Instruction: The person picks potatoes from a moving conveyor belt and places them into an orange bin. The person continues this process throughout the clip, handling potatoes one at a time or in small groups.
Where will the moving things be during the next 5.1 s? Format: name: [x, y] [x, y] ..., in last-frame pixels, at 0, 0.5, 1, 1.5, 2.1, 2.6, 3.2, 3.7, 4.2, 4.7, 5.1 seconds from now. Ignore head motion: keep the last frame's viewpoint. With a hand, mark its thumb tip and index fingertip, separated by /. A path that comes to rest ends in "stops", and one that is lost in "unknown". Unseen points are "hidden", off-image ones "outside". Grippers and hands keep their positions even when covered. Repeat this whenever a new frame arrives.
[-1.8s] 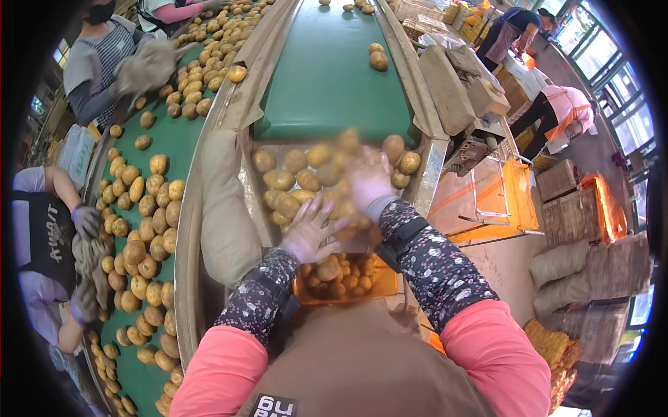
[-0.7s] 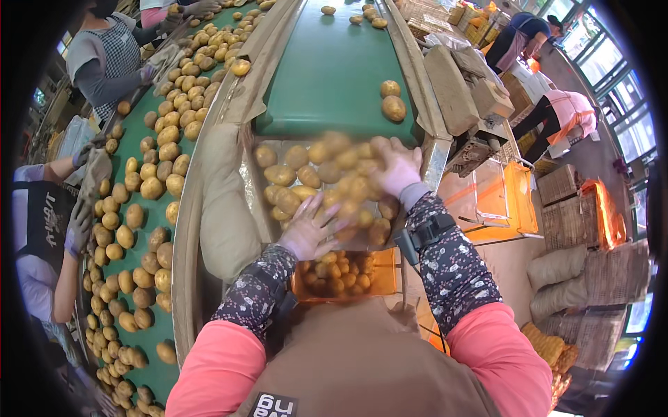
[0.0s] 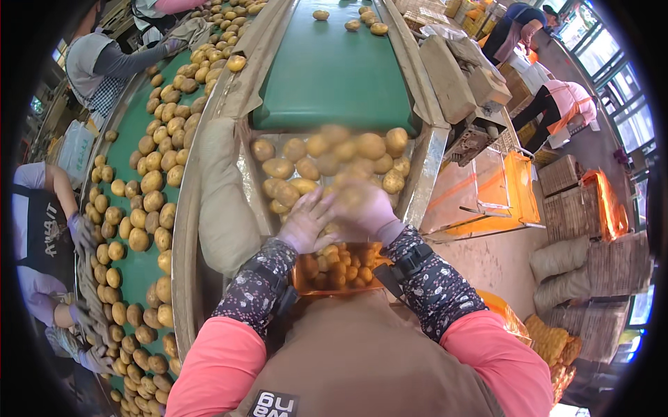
round yellow potato: [351, 198] [350, 158] [398, 134] [395, 119] [398, 123] [382, 130] [373, 114] [370, 112] [361, 106] [358, 103] [358, 110]
left hand: [336, 237]/[339, 210] [328, 218]/[339, 199] [329, 191]/[342, 172] [335, 183]/[347, 166] [337, 181]/[347, 165] stops
right hand: [338, 208]/[337, 190] [352, 159]/[346, 151] [402, 121]/[392, 119] [384, 128]/[398, 105] [380, 122]/[395, 112] [370, 131]/[380, 118] [361, 118]/[373, 104] [378, 106]/[360, 97] [369, 104]/[358, 94] [370, 104]/[354, 90] [369, 98]/[352, 97]

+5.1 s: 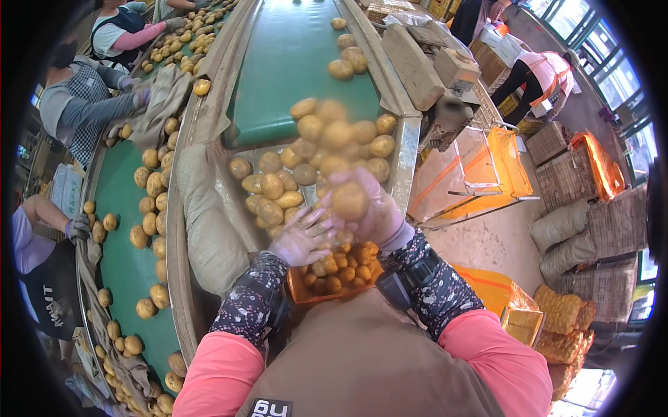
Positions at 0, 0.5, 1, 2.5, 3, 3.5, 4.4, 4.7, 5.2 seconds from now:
yellow-brown potato: hidden hidden hidden [327, 188] [319, 190] [349, 183] [375, 127] [372, 126] [370, 133]
left hand: [327, 253]/[333, 231] [328, 253]/[334, 228] [324, 243]/[325, 218] stops
right hand: [364, 190]/[334, 175] [331, 203]/[333, 169] [322, 198]/[320, 165] [319, 192]/[312, 170] [320, 206]/[317, 166] [339, 193]/[345, 165] [384, 132]/[381, 116] [382, 131]/[374, 113] [380, 136]/[370, 121]

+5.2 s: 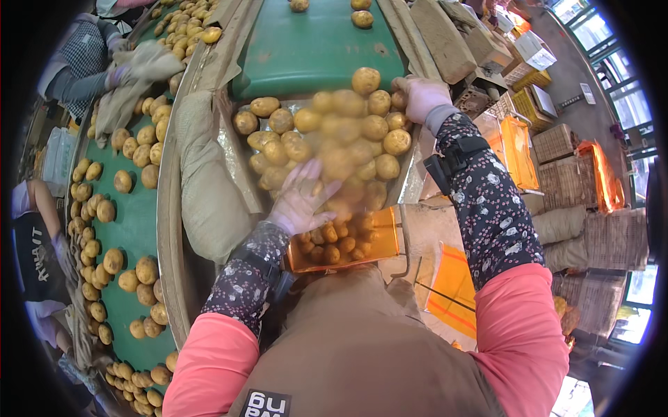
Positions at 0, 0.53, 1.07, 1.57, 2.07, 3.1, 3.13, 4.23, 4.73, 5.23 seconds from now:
yellow-brown potato: [399, 99] [410, 111] [410, 111] [410, 111] [410, 111] [410, 111] [410, 111] hidden hidden hidden
golden potato: [397, 142] [386, 135] [376, 163] [346, 150] hidden hidden hidden hidden hidden hidden
left hand: [332, 215]/[337, 182] [332, 214]/[339, 181] [331, 215]/[339, 180] [329, 213]/[335, 178] [328, 216]/[342, 189] [330, 213]/[340, 186] [330, 213]/[340, 186] [331, 221]/[334, 206] [327, 212]/[333, 184] [326, 227]/[337, 201]
right hand: [404, 104]/[396, 87] [384, 157]/[382, 113] [395, 163]/[383, 147] [389, 177]/[373, 138] [354, 217]/[357, 200] [381, 196]/[363, 164] [378, 197]/[361, 164] [301, 185]/[290, 169] [350, 122]/[347, 102] [340, 139]/[331, 117]

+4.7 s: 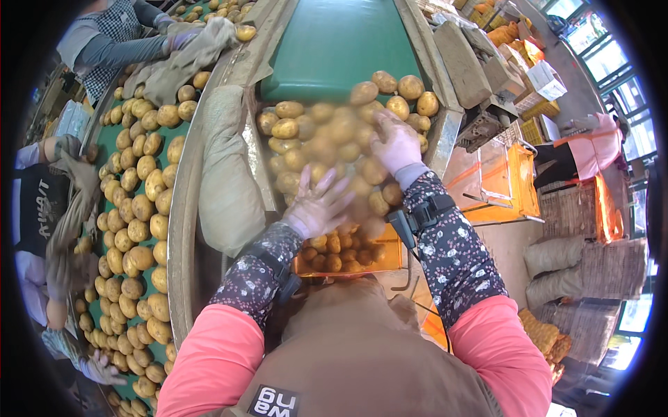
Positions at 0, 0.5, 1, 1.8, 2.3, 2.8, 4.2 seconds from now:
yellow potato: hidden hidden [358, 146] [378, 142] [367, 172] [356, 158] hidden
dark brown potato: hidden hidden hidden [411, 29] [411, 29] [411, 29] [400, 97]
left hand: [342, 219]/[351, 193] [339, 234]/[353, 210] [334, 241]/[360, 216] stops
right hand: [375, 134]/[374, 115] [363, 150]/[356, 127] [357, 156]/[354, 132] [388, 154]/[384, 121] [360, 167]/[356, 152] [351, 146]/[350, 141] [407, 98]/[383, 83]

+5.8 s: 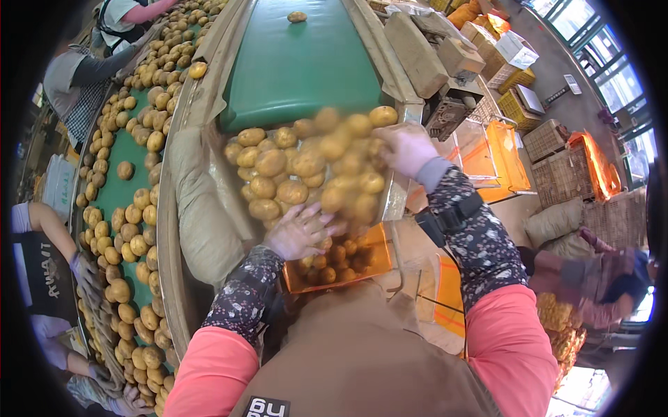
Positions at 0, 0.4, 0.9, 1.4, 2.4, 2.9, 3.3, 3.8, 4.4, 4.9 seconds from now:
oblong yellow potato: hidden [365, 142] [321, 147] [333, 154] [331, 163] [342, 166] [339, 160] [341, 175] [346, 183] [349, 182]
left hand: [321, 254]/[334, 228] [323, 252]/[335, 220] [323, 253]/[336, 227] [324, 242]/[330, 219] stops
right hand: [390, 147]/[384, 130] [358, 153]/[358, 139] [327, 164]/[319, 131] [342, 161]/[330, 132] [338, 169]/[325, 148] [349, 165]/[337, 148] [334, 178]/[335, 142] [339, 183]/[334, 162] [339, 184]/[337, 172] [350, 175]/[341, 165]

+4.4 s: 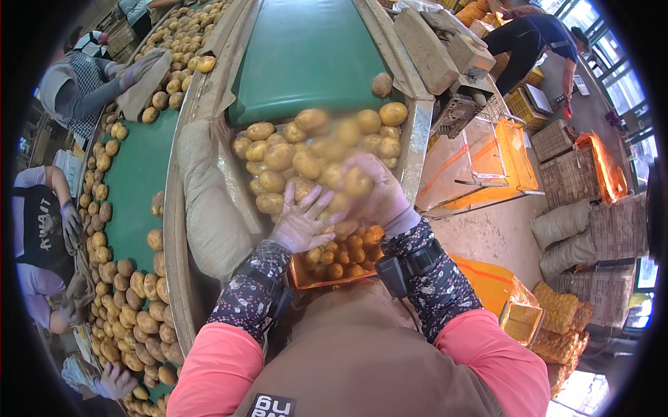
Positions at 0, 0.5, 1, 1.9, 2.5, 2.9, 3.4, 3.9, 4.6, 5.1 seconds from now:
oblong yellow potato: [357, 181] [360, 179] [357, 179] [359, 174] [361, 174] [356, 181] [551, 68] hidden hidden hidden
oval golden potato: hidden hidden hidden hidden hidden hidden hidden hidden [304, 158] [331, 160]
right hand: [350, 182]/[348, 170] [361, 173]/[352, 161] [359, 177]/[351, 165] [361, 180]/[351, 149] [385, 153]/[332, 163] [382, 162]/[341, 161] [573, 83]/[563, 60] [348, 128]/[340, 105] [313, 174]/[299, 141] [327, 158]/[327, 138]

